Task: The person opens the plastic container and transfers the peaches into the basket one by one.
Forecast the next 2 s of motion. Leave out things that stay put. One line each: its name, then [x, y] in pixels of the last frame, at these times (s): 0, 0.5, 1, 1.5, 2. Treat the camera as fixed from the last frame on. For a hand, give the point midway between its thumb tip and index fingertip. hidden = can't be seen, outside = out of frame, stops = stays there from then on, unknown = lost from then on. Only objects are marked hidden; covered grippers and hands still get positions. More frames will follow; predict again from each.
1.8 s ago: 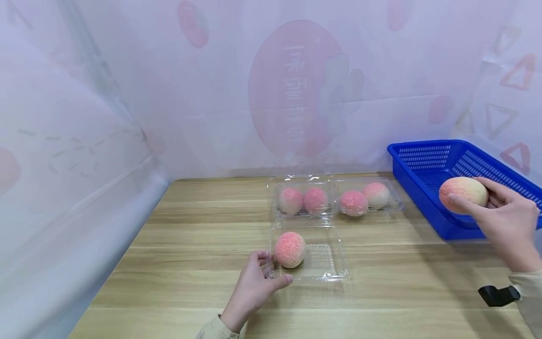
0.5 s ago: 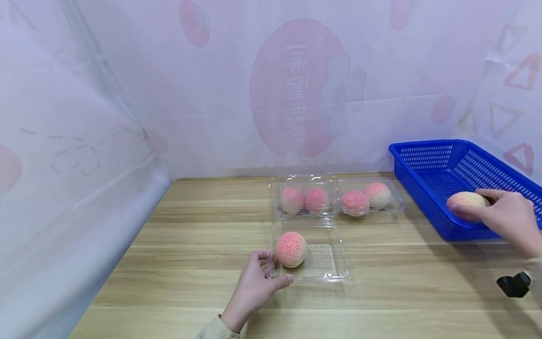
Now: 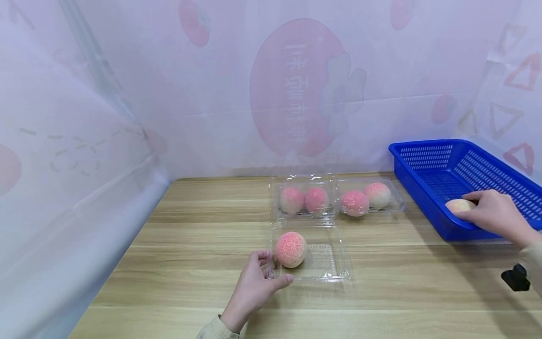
pink and cream peach: [462, 208] [458, 211] [470, 215] stops
right hand: [450, 205] [449, 210] [453, 189] [435, 178] [415, 179]

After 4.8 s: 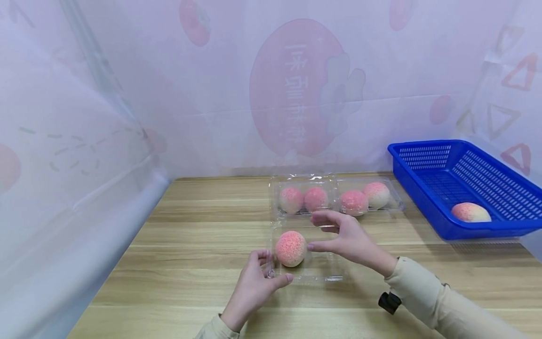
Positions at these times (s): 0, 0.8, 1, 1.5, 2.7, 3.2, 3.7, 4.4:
right hand: [302, 231] [290, 244] [288, 246] [278, 256] [277, 254] [279, 254] [279, 252] [284, 249]

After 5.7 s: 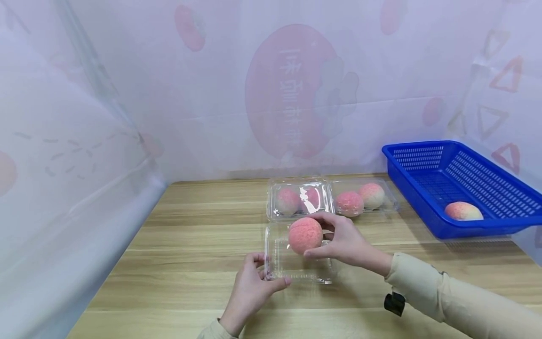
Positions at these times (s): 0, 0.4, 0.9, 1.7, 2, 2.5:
pink peach: [306, 236] [311, 233] [320, 223] [344, 208] [354, 204] [379, 193]
right hand: [298, 236] [305, 231] [314, 222] [336, 209] [347, 204] [373, 192]

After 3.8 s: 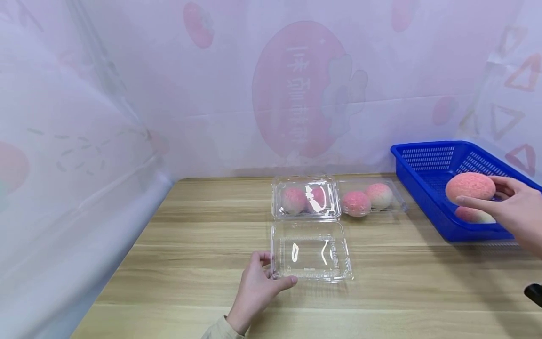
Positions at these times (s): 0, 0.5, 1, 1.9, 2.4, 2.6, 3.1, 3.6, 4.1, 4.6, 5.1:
pink peach: [470, 189] [472, 198] [469, 201] [468, 204] [468, 204] [467, 204] [463, 205] [460, 214] stops
right hand: [467, 185] [470, 194] [467, 198] [461, 203] [461, 201] [459, 202] [453, 205] [456, 209] [457, 204] [459, 186] [442, 182]

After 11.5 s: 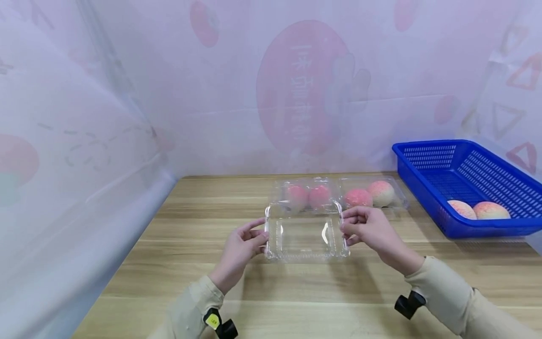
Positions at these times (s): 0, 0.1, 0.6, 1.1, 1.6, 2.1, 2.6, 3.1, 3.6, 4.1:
clear plastic clamshell container: [305, 223] [301, 218] [272, 199] [251, 190] [241, 198] [243, 204] stops
left hand: [261, 228] [257, 224] [231, 205] [212, 193] [202, 200] [201, 205] [195, 196] [224, 183] [268, 204] [274, 216]
right hand: [333, 222] [329, 217] [299, 202] [275, 191] [263, 203] [259, 208] [277, 207] [332, 195] [343, 211] [338, 212]

